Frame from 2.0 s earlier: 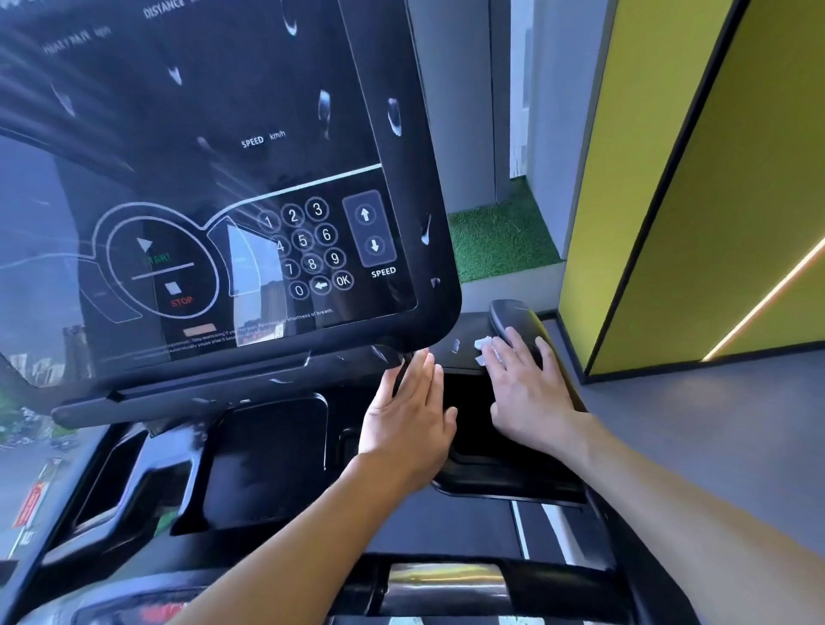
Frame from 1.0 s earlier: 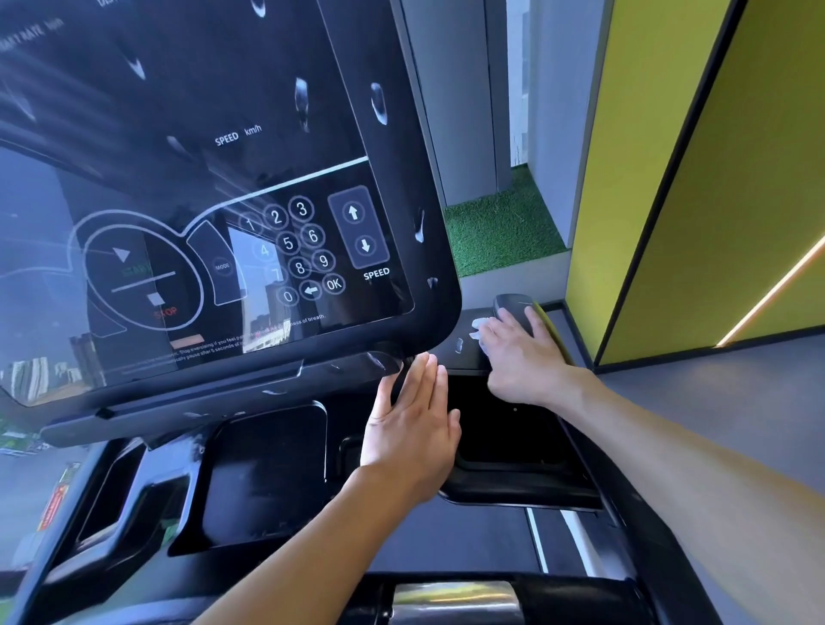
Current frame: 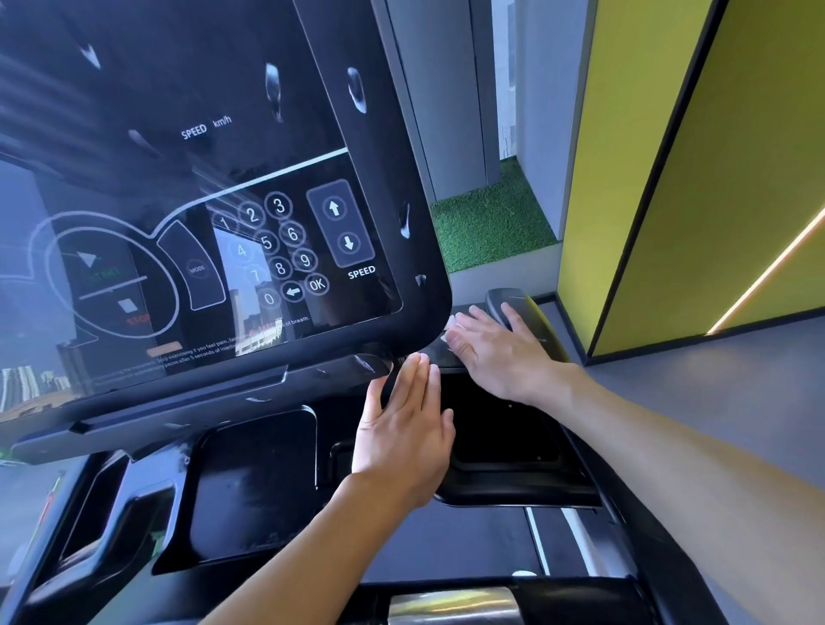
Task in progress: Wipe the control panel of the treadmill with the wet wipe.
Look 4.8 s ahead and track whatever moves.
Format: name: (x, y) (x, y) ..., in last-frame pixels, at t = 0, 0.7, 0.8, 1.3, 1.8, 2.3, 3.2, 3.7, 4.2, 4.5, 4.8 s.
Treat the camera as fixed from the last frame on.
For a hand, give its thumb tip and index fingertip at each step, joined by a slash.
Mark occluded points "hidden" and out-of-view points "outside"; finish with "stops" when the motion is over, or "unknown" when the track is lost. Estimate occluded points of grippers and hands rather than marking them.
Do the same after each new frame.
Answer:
white wet wipe: (449, 330) (462, 330) (449, 336) (440, 344) (430, 352) (420, 360) (440, 340) (414, 358) (459, 336) hidden hidden
left hand: (446, 403)/(430, 355) (444, 404)/(428, 361) (445, 403)/(428, 357) (445, 406)/(426, 367) (441, 411)/(423, 377) (436, 444)/(426, 409) (421, 429)/(418, 388) (422, 427)/(417, 382) stops
right hand: (448, 333)/(443, 323) (457, 348)/(460, 327) (447, 354)/(447, 331) (426, 336)/(415, 343) (455, 319)/(452, 322) (431, 361)/(417, 342) (450, 352)/(442, 333) (423, 367)/(412, 349) (477, 341)/(464, 340) (433, 344)/(432, 343) (428, 352)/(418, 353)

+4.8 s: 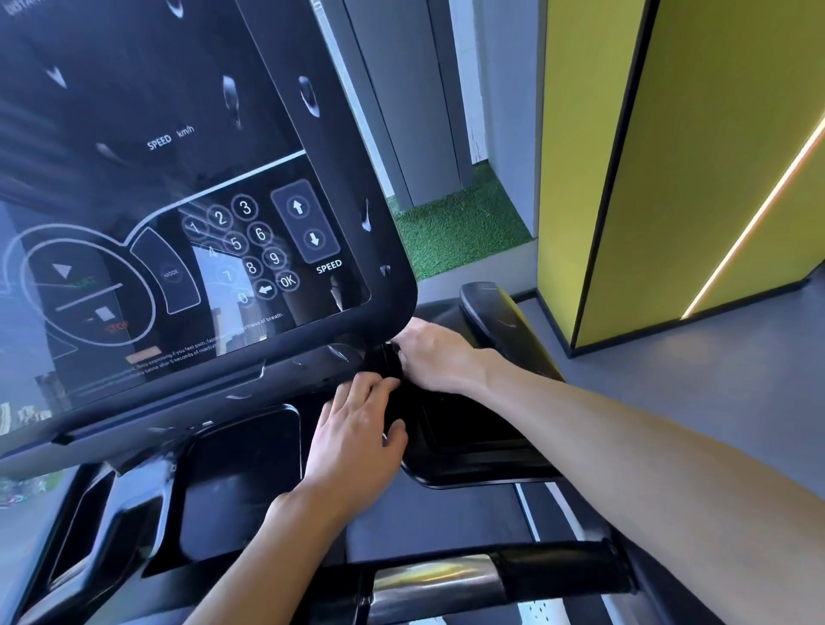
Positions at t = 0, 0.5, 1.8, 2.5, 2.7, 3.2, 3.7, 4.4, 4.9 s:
white wet wipe: hidden hidden (496, 455) (527, 427) (497, 384) (427, 348) (415, 437) (518, 418) (405, 367)
left hand: (400, 416)/(394, 373) (398, 413)/(394, 369) (401, 422)/(416, 383) (402, 426)/(418, 389) (400, 426)/(416, 390) (372, 416)/(390, 393) stops
right hand: (405, 345)/(395, 347) (417, 334)/(411, 340) (514, 476)/(505, 469) (595, 488)/(557, 463) (525, 396)/(511, 399) (449, 356)/(436, 364) (423, 429)/(427, 452) (580, 464)/(558, 455) (418, 363)/(417, 376)

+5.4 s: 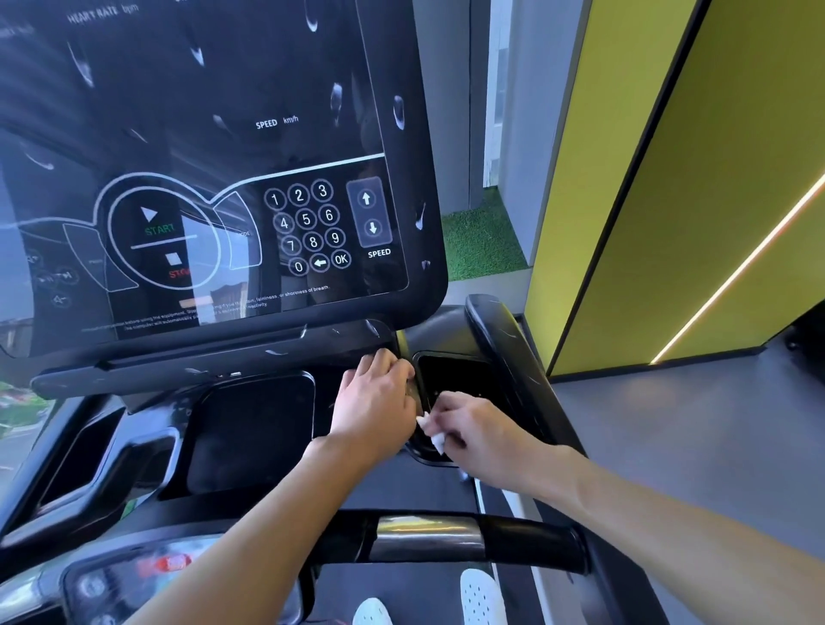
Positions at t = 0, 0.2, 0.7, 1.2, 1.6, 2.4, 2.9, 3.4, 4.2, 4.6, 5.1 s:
white wet wipe: (432, 432) (473, 438) (498, 401) (397, 406) (353, 382) (350, 340) (355, 335) (362, 324) (373, 323) (338, 342) (324, 345)
left hand: (401, 390)/(409, 371) (415, 399)/(415, 375) (409, 418)/(413, 385) (328, 412)/(351, 385) (339, 383)/(338, 389) (278, 364)/(323, 323) (266, 355)/(319, 321) (237, 357)/(290, 324) (236, 348)/(277, 324) (201, 358)/(249, 345) (185, 364)/(233, 340)
right hand: (435, 426)/(431, 441) (474, 435)/(473, 449) (524, 418)/(511, 423) (408, 400)/(397, 408) (368, 371)/(354, 360) (368, 355)/(359, 348) (369, 356)/(358, 344) (370, 347)/(358, 333) (373, 337)/(372, 316) (346, 357)/(335, 358) (333, 360)/(325, 354)

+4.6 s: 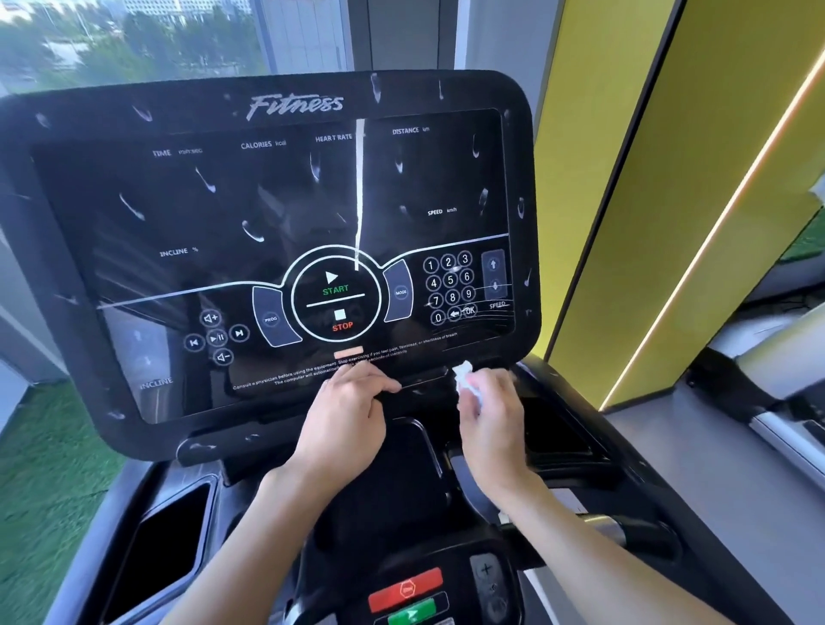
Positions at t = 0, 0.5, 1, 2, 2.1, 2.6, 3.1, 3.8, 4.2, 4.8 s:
white wet wipe: (465, 380) (453, 384) (405, 399) (426, 397) (400, 397) (385, 402) (361, 409) (344, 421) (350, 409) (347, 425)
left hand: (354, 404)/(395, 389) (340, 411)/(378, 386) (337, 415)/(377, 388) (292, 445)/(342, 399) (293, 443)/(342, 398) (291, 440)/(336, 396) (339, 432)/(354, 442) (343, 436)/(334, 431) (345, 401)/(332, 407) (340, 421)/(331, 427)
right hand: (471, 393)/(468, 393) (462, 396)/(456, 391) (414, 405)/(409, 403) (433, 396)/(429, 399) (406, 396)/(408, 401) (390, 395)/(400, 410) (369, 400)/(379, 413) (390, 420)/(370, 398) (401, 418)/(371, 401) (376, 420)/(346, 387)

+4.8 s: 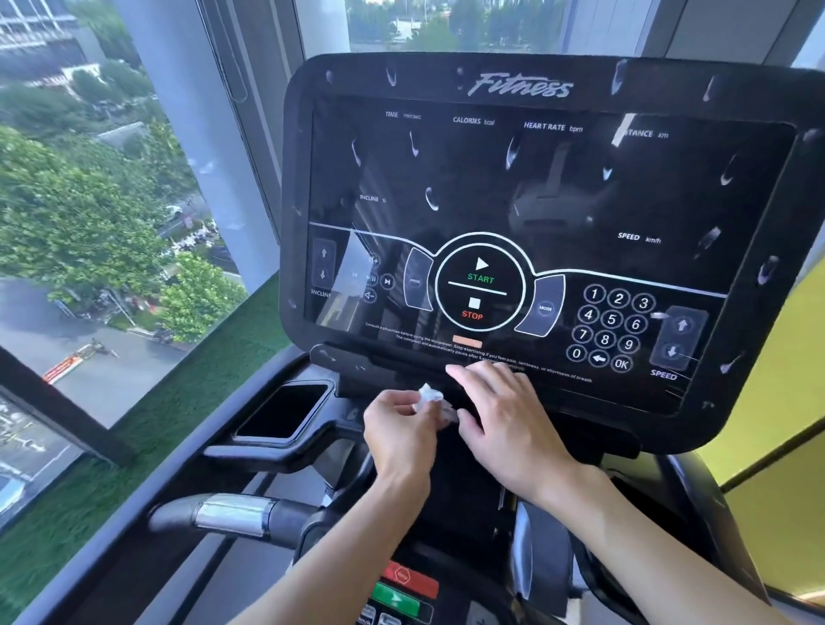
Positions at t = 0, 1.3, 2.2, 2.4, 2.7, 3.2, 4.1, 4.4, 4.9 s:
white wet wipe: (434, 403) (357, 370) (348, 381) (335, 373) (317, 362) (314, 350) (305, 349) (307, 350) (354, 361)
left hand: (431, 396)/(421, 396) (355, 359)/(351, 367) (341, 368)/(335, 375) (327, 359)/(324, 369) (309, 349)/(310, 357) (305, 343)/(309, 348) (292, 373)/(305, 342) (287, 374)/(303, 342) (293, 370)/(327, 335)
right hand: (461, 415)/(449, 370) (395, 400)/(381, 342) (375, 398)/(362, 327) (376, 399)/(361, 329) (372, 400)/(359, 331) (374, 398)/(359, 332) (320, 362)/(309, 367) (322, 365)/(306, 365) (365, 362)/(359, 373)

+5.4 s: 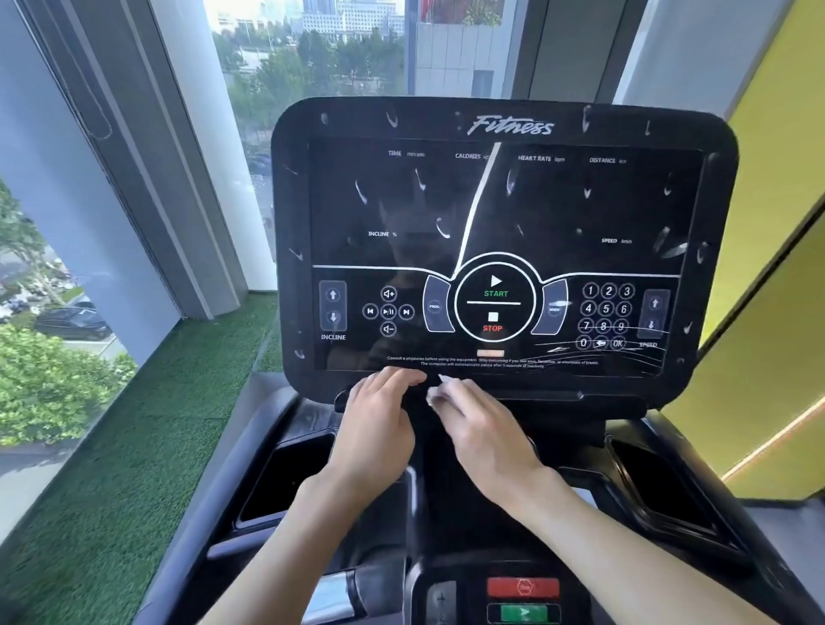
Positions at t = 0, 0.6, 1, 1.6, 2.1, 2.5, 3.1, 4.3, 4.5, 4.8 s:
white wet wipe: (437, 389) (551, 399) (617, 401) (665, 370) (660, 362) (682, 319) (686, 310) (679, 266) (701, 230) (701, 231)
left hand: (382, 416)/(419, 373) (503, 413)/(536, 382) (572, 411)/(597, 384) (686, 320)/(709, 280) (670, 313)/(678, 291) (680, 291)/(706, 259) (670, 268)/(696, 244) (696, 173)/(712, 150) (693, 177)/(711, 151) (685, 175)/(712, 150)
right hand: (445, 407)/(441, 399) (565, 415)/(553, 408) (627, 417)/(615, 411) (676, 394)/(669, 372) (666, 379)/(664, 365) (691, 339)/(689, 322) (697, 328)/(691, 317) (695, 285)/(686, 271) (713, 252)/(707, 234) (718, 254)/(706, 234)

